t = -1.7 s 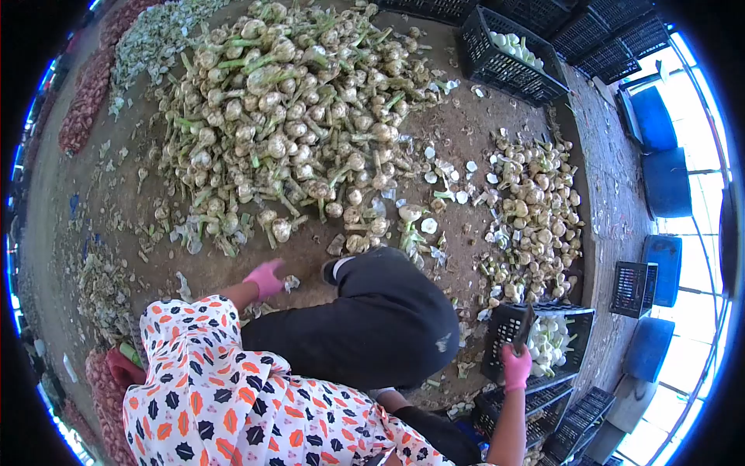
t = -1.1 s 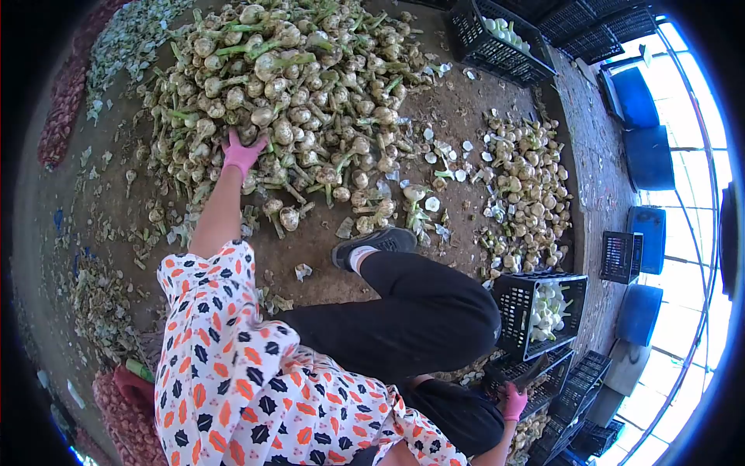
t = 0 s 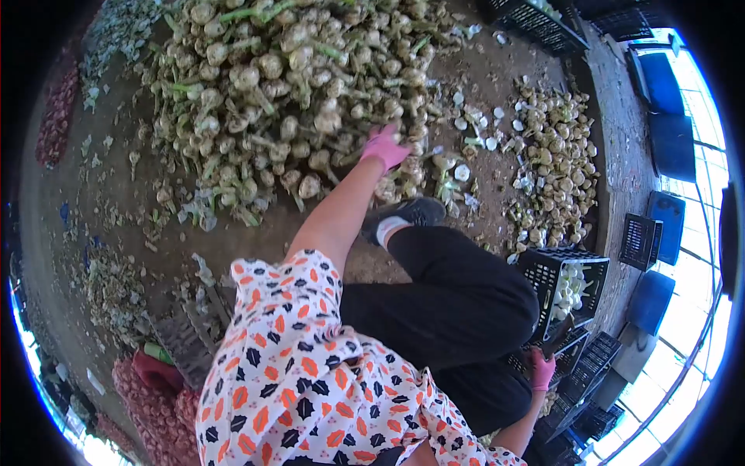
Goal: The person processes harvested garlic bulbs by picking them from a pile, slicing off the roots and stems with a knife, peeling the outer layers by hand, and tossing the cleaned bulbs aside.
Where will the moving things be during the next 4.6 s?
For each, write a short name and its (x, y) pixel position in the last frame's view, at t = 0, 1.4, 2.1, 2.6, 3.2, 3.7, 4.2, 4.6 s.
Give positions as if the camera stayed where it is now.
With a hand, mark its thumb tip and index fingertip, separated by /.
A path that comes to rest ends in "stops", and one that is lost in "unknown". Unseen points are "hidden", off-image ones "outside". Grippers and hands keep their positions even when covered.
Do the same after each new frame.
left hand: (410, 148)/(394, 125) (305, 194)/(298, 172) (428, 98)/(408, 97) (251, 161)/(240, 158) (317, 129)/(311, 129) (349, 147)/(348, 118) (392, 131)/(380, 114) (388, 111)/(380, 77)

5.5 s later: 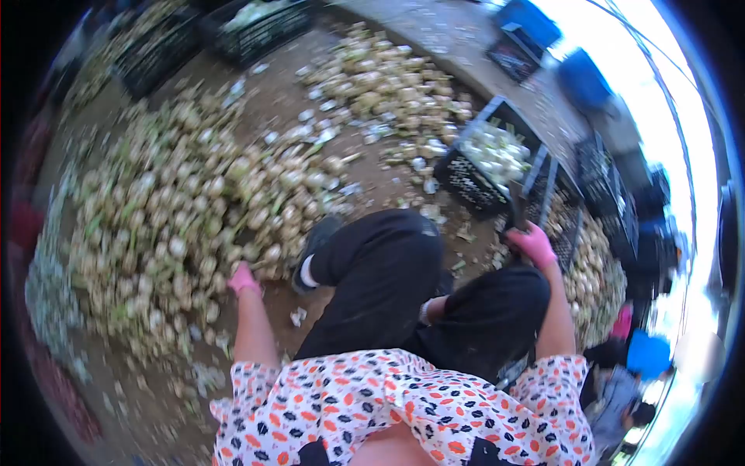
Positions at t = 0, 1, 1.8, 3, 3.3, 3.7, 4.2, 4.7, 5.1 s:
cleaver knife: (518, 210) (502, 214) (358, 164) (370, 173) (408, 178) (437, 134) (420, 157) (383, 154) (388, 159)
garlic bulb: (333, 164) (333, 164) (333, 164) (333, 164) (333, 164) (333, 164) (333, 160) (361, 173) (364, 179)
left hand: (245, 260)/(232, 270) (324, 304)/(319, 291) (287, 333)/(277, 328) (268, 373)/(256, 367) (159, 325)/(147, 309) (282, 205)/(289, 181) (338, 174)/(342, 168) (373, 168)/(354, 176) (381, 191)/(363, 167)
right hand: (510, 233)/(510, 229) (501, 250)/(500, 241) (378, 186)/(375, 182) (397, 208)/(385, 184) (431, 211)/(423, 183) (446, 165)/(445, 156) (420, 176)/(421, 177) (377, 167)/(371, 174) (379, 174)/(372, 178)

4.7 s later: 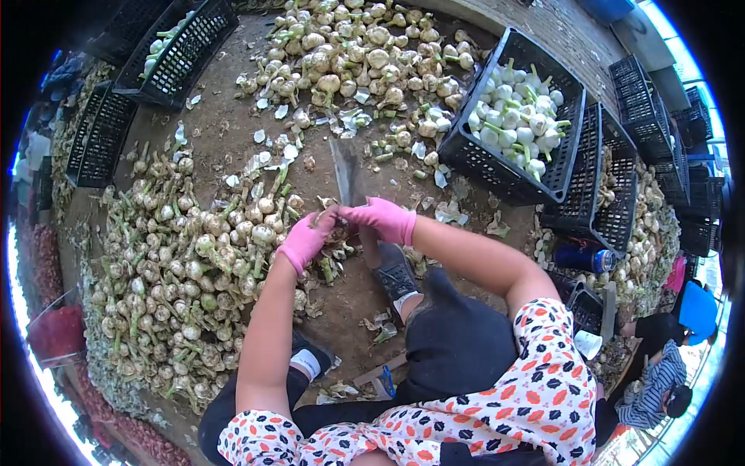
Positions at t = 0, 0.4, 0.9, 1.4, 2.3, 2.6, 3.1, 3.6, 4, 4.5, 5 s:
cleaver knife: (350, 184) (361, 184) (344, 250) (356, 196) (385, 211) (365, 224) (343, 225) (334, 281) (398, 194) (386, 210) (368, 217)
garlic bulb: (329, 219) (335, 229) (321, 236) (338, 265) (314, 175) hidden hidden hidden hidden hidden hidden
garlic bulb: hidden hidden hidden hidden hidden (265, 236) (293, 234) (332, 249) (339, 256) (331, 266) hidden
left hand: (340, 214)/(327, 216) (356, 250)/(329, 212) (340, 246)/(329, 232) (355, 280)/(353, 257) (279, 220)/(259, 192) (288, 241)/(252, 230) (316, 245)/(284, 221) (347, 259)/(342, 244) (349, 278)/(344, 251) (329, 283)/(330, 250) (222, 256)/(202, 243)
right hand: (343, 215)/(345, 213) (350, 221)/(351, 210) (371, 244)/(370, 228) (387, 206)/(390, 196) (390, 235)/(398, 221) (378, 245)/(385, 238) (362, 237)/(370, 228) (365, 261)/(358, 247) (405, 205)/(411, 198) (391, 229)/(397, 216) (383, 238)/(389, 233)

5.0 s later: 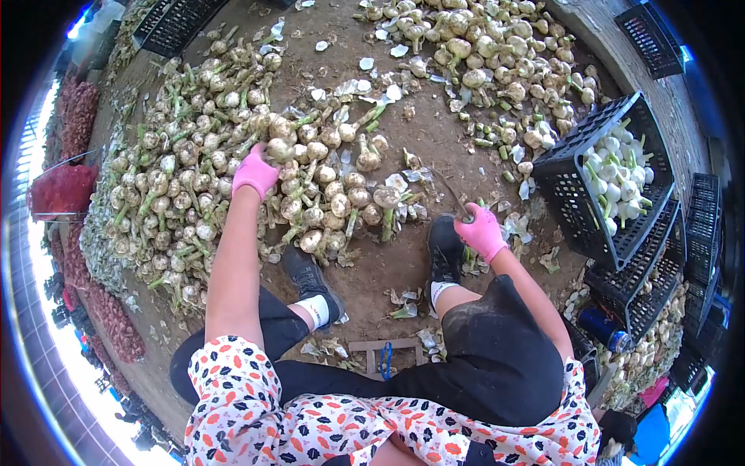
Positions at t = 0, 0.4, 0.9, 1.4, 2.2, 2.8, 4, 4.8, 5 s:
cleaver knife: (451, 193) (420, 202) (400, 245) (465, 182) (458, 197) (449, 168) (464, 182) (473, 189) (467, 188)
garlic bulb: (277, 150) (374, 190) (402, 210) (403, 221) hidden hidden hidden hidden hidden
garlic bulb: hidden hidden hidden hidden (271, 121) (414, 205) (399, 224) (423, 155) hidden
left hand: (279, 165)/(262, 144) (395, 211)/(389, 192) (410, 226)/(413, 211) (409, 241)/(417, 227) (272, 138)/(293, 120) (422, 206)/(415, 194) (417, 252)/(422, 227) (407, 190)/(413, 144) (353, 147)/(375, 122)
right hand: (456, 221)/(462, 219) (440, 217)/(448, 204) (439, 237)/(438, 218) (468, 208)/(476, 202) (460, 221)/(467, 216) (433, 190)/(422, 193) (471, 201)/(478, 196) (468, 214)/(473, 210) (463, 217)/(468, 215)

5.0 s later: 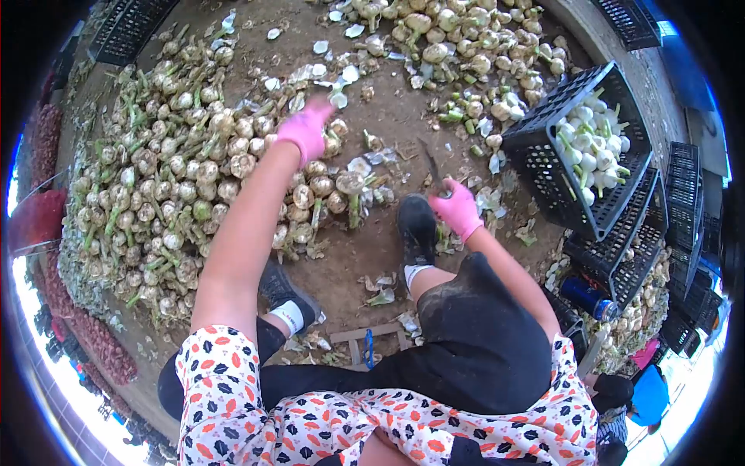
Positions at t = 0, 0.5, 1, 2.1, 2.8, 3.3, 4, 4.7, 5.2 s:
cleaver knife: (433, 167) (428, 168) (394, 172) (415, 193) (429, 167) (435, 149) (372, 232) (406, 196) (435, 177)
garlic bulb: (331, 144) (329, 143) (352, 179) (362, 204) hidden hidden hidden hidden hidden
garlic bulb: (349, 183) (349, 183) hidden hidden (360, 184) (397, 184) (379, 196) (372, 208) hidden
left hand: (309, 135)/(331, 106) (331, 156)/(325, 134) (377, 191)/(368, 180) (357, 229)/(376, 226) (367, 201)/(355, 171) (404, 215)/(399, 179) (389, 216)/(390, 202) (356, 236)/(387, 231) (258, 133)/(238, 117)
right hand: (431, 196)/(437, 194) (425, 198)/(429, 191) (416, 195)/(426, 183) (411, 203)/(419, 194) (422, 199)/(423, 195) (415, 185)/(412, 184) (414, 223)/(414, 206) (413, 206)/(415, 191) (437, 207)/(444, 194)

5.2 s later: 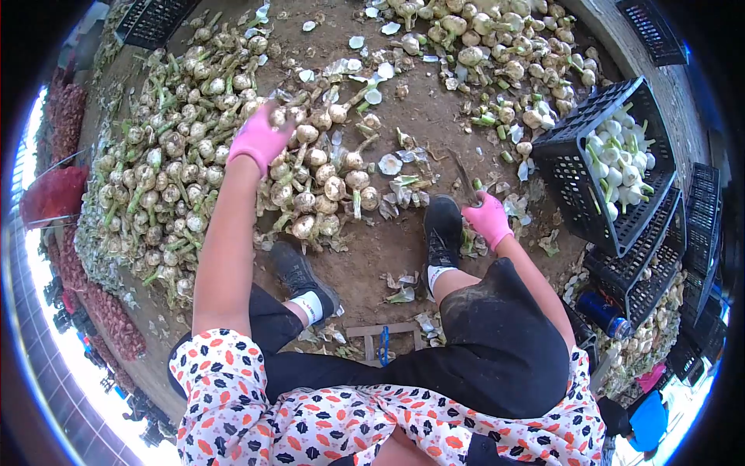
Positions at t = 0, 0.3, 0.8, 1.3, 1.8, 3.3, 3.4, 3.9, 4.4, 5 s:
cleaver knife: (464, 179) (449, 174) (454, 148) (395, 218) (480, 156) (447, 181) (445, 178) (386, 216) (490, 160) (426, 188)
garlic bulb: hidden (275, 153) (415, 181) (402, 181) (409, 226) hidden hidden hidden hidden hidden
garlic bulb: hidden hidden hidden hidden hidden (258, 110) (261, 108) (397, 176) (403, 206) (403, 219)
left hand: (292, 123)/(272, 105) (288, 166)/(261, 142) (424, 215)/(415, 161) (412, 188)/(415, 183) (411, 248)/(423, 230) (273, 114)/(245, 106) (282, 116)/(258, 105) (389, 161)/(408, 164) (418, 234)/(423, 196) (401, 242)/(424, 238)
right hand: (465, 210)/(472, 197) (451, 205)/(457, 195) (429, 174)/(423, 174) (435, 217)/(439, 198) (491, 175)/(499, 172) (451, 209)/(458, 195) (449, 205)/(456, 193) (431, 214)/(433, 190) (488, 181)/(496, 177) (440, 204)/(445, 189)

